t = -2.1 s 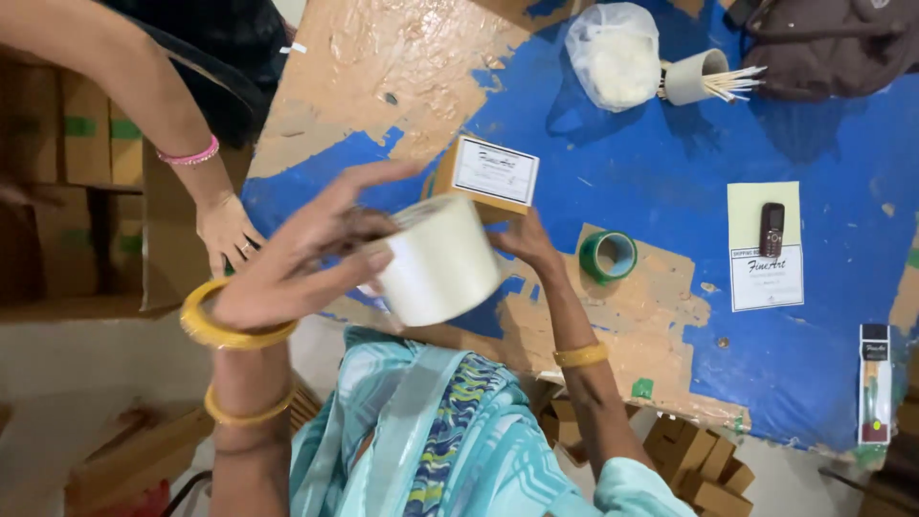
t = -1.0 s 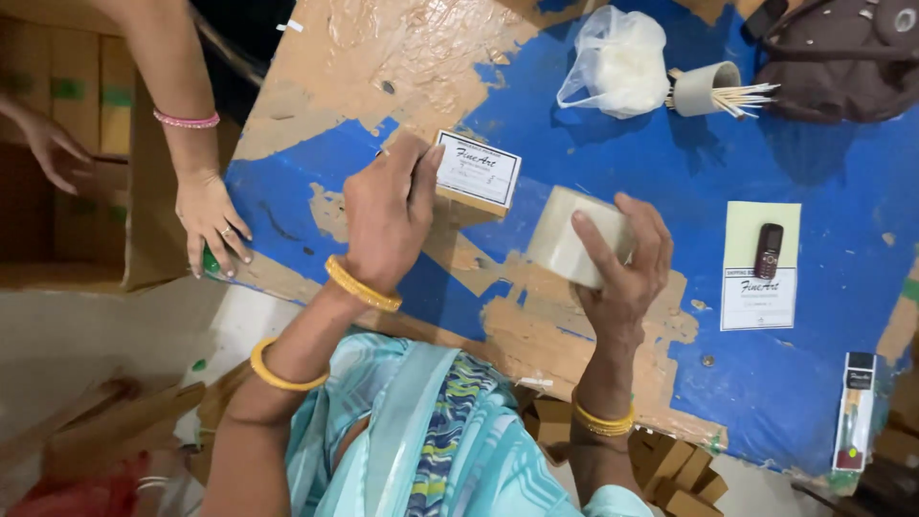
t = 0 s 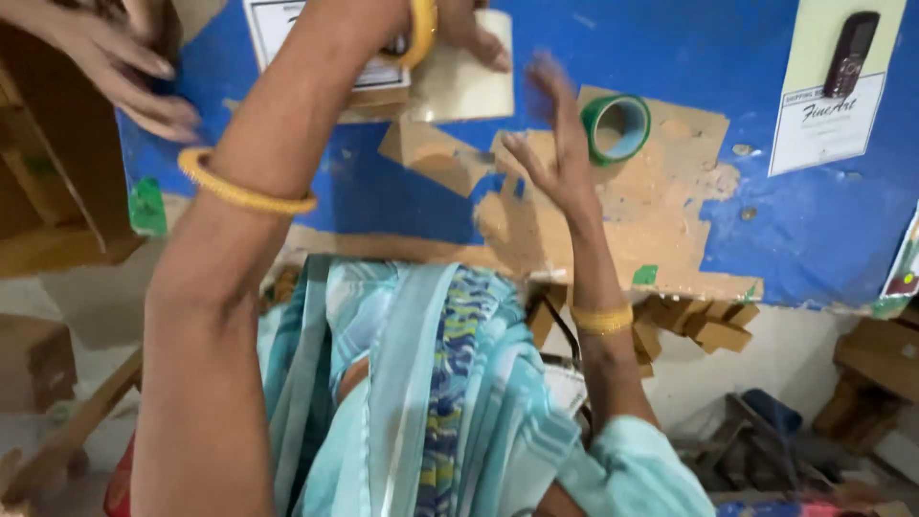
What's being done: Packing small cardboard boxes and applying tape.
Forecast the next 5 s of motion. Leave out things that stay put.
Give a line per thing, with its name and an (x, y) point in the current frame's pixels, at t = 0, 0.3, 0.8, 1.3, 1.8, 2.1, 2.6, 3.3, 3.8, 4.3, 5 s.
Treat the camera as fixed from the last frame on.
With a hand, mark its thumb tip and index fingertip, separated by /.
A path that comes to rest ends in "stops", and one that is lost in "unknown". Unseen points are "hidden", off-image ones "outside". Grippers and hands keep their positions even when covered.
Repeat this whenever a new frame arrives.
clear packing tape roll: (462, 66) (452, 110) (496, 96) (491, 92) outside outside outside (140, 234) (337, 76) outside (361, 159)
small labelled cardboard box: (327, 57) (327, 57) (327, 57) (327, 57) (327, 57) (435, 105) (430, 134) outside outside hidden hidden
small metal cutting blade: (488, 170) (495, 172) (523, 164) (500, 99) (484, 156) hidden hidden hidden hidden hidden hidden
left hand: (506, 59)/(472, 39) (469, 99)/(465, 51) (492, 103)/(507, 69) (533, 55)/(529, 80) outside outside outside (94, 316)/(84, 300) (293, 91)/(321, 73) (201, 48)/(232, 20) (343, 160)/(339, 97)
right hand: (505, 135)/(537, 69) (486, 179)/(493, 159) (520, 174)/(530, 158) (501, 109)/(512, 77) (499, 157)/(508, 136) (398, 169)/(484, 25) (381, 86)/(393, 16) outside outside outside outside

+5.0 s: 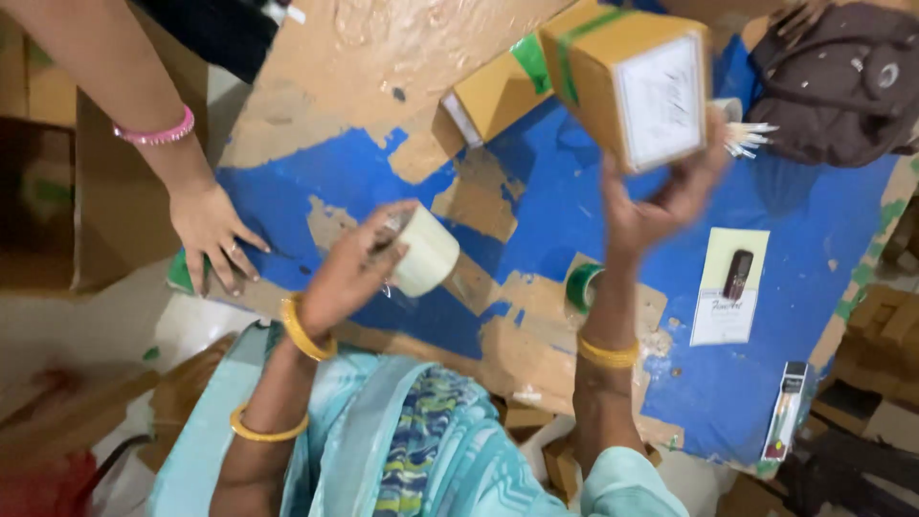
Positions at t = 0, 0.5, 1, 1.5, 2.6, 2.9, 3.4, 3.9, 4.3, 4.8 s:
clear packing tape roll: (416, 250) (436, 268) (571, 353) (596, 296) (532, 259) (541, 257) (522, 251) (521, 245) (553, 203) (557, 188)
small labelled cardboard box: (632, 89) (512, 241) (468, 275) (489, 246) (519, 271) (519, 271) (519, 271) (519, 271) (519, 271) (421, 248)
small metal cutting blade: hidden hidden hidden hidden hidden (441, 294) (475, 310) (484, 249) (467, 284) (475, 252)
left hand: (405, 247)/(414, 206) (362, 278)/(372, 195) (506, 356)/(544, 263) (473, 218)/(462, 223) (542, 264)/(533, 224) (550, 270)/(544, 242) (525, 265)/(540, 228) (525, 243)/(550, 249) (547, 200)/(571, 198) (524, 182)/(558, 173)
right hand: (603, 155)/(708, 119) (508, 287)/(550, 228) (591, 328)/(640, 319) (583, 306)/(631, 299) (527, 280)/(584, 259) (455, 304)/(466, 294) (495, 327)/(494, 315) (518, 268)/(525, 248) (497, 304)/(497, 289) (381, 268)/(420, 213)

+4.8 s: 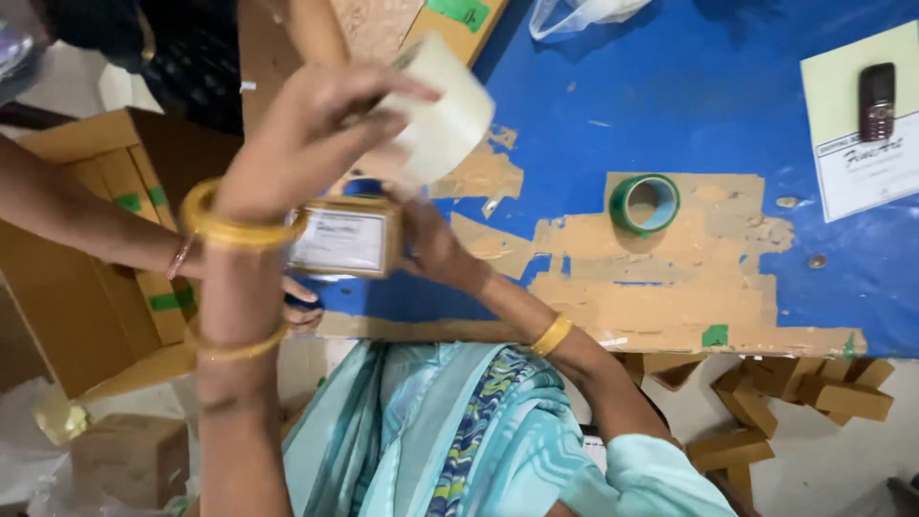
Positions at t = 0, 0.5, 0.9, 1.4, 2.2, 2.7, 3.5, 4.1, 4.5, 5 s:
clear packing tape roll: (435, 112) (371, 253) (428, 236) (452, 358) (519, 345) (558, 214) (512, 132) (517, 133) (504, 149) (501, 55)
small labelled cardboard box: (342, 237) outside outside outside outside outside hidden hidden hidden hidden
small labelled cardboard box: (457, 23) outside (406, 145) (466, 183) (466, 183) (455, 188) (431, 179) stops
small metal cutting blade: (491, 207) (491, 207) (491, 207) (491, 207) (491, 207) (491, 207) (491, 207) (503, 184) (516, 160) (499, 219)
left hand: (395, 126)/(426, 96) (338, 267)/(324, 205) (412, 233)/(379, 168) (426, 361)/(450, 291) (454, 317)/(450, 311) (398, 167)/(387, 171) (534, 149)/(507, 105) (512, 160)/(528, 120) (532, 121)/(537, 130) (481, 56)/(506, 38)
right hand: (384, 257)/(396, 191) (412, 65)/(370, 38) (463, 203)/(458, 102) (528, 361)/(541, 221) (536, 363)/(588, 343) (582, 236)/(536, 200) (521, 188)/(529, 150) (504, 194)/(494, 176) (514, 170)/(516, 149) (501, 219)/(510, 193)

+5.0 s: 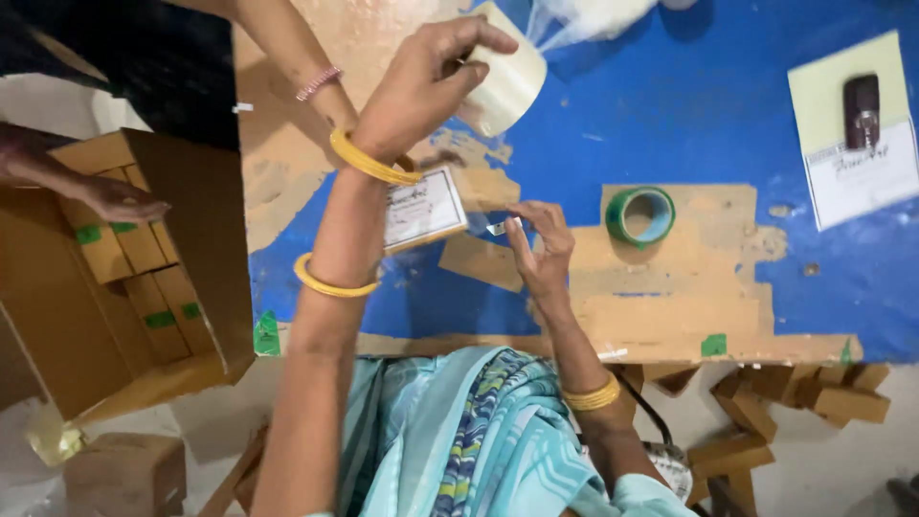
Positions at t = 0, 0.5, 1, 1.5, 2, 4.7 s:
clear packing tape roll: (498, 72) (435, 33) (267, 178) (251, 374) (266, 336) outside
small labelled cardboard box: (422, 210) (416, 230) (355, 301) (252, 252) (249, 251) hidden
left hand: (479, 73)/(503, 56) (405, 28)/outside (231, 233)/(229, 203) (280, 367)/(263, 318) (301, 309)/(276, 264) outside
right hand: (498, 227)/(507, 203) (404, 278)/(417, 187) (395, 322)/(380, 320) (336, 300)/(294, 280) (291, 250)/(280, 224) unknown

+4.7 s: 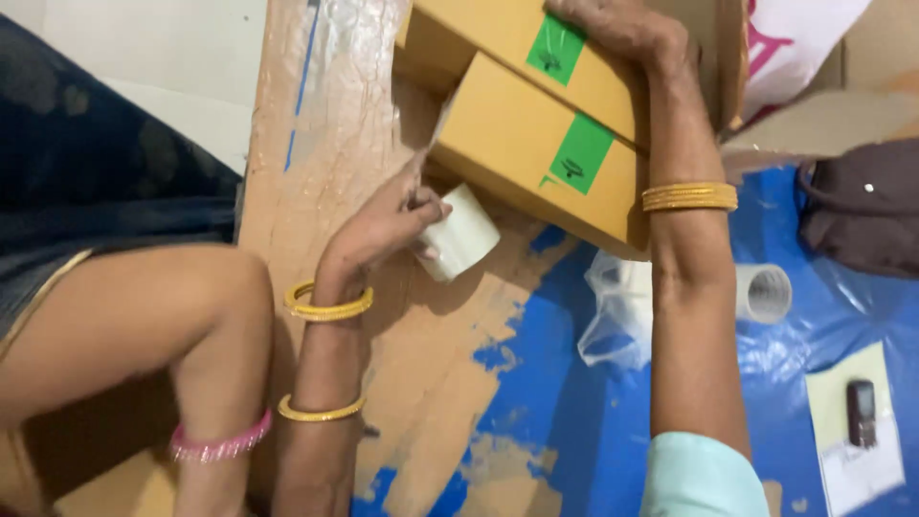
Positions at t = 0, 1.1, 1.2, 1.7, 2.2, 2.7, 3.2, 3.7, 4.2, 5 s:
clear packing tape roll: (457, 233) outside outside outside outside outside hidden outside outside outside
left hand: (446, 221)/(436, 148) outside outside outside outside outside unknown

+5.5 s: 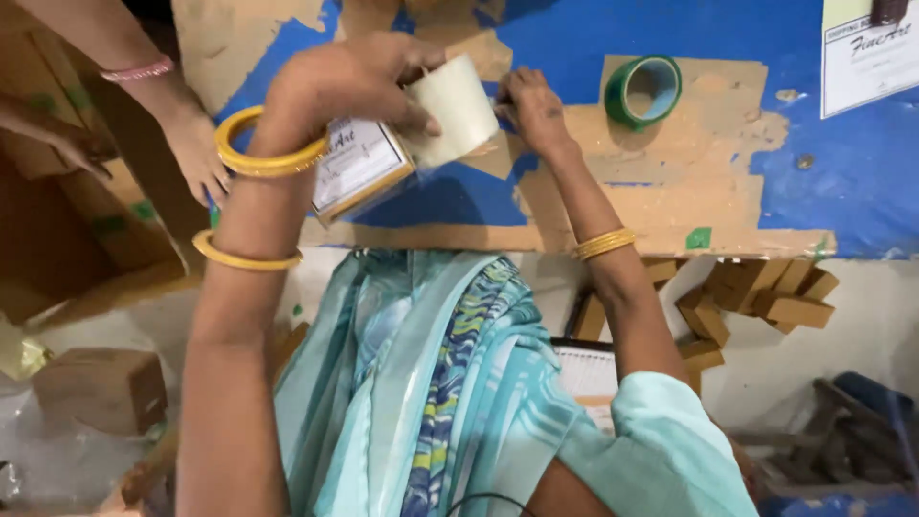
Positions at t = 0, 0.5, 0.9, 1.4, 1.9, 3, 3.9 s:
clear packing tape roll: (451, 111) (442, 120) (428, 103) outside outside (385, 186) (414, 328)
small labelled cardboard box: (356, 167) (356, 167) (356, 167) (313, 190) (300, 179) (260, 44) hidden
small labelled cardboard box: hidden hidden hidden hidden hidden (390, 64) (368, 166)
small metal cutting blade: (501, 103) (471, 145) (438, 190) hidden hidden hidden hidden
left hand: (431, 141)/(443, 107) (437, 104)/(464, 109) (418, 103)/(451, 98) outside outside (360, 180)/(312, 106) (375, 333)/(389, 230)
right hand: (500, 114)/(501, 103) (477, 142)/(474, 130) (458, 185)/(453, 171) (333, 218)/(315, 112) (328, 230)/(311, 120) (442, 130)/outside (518, 263)/(537, 167)

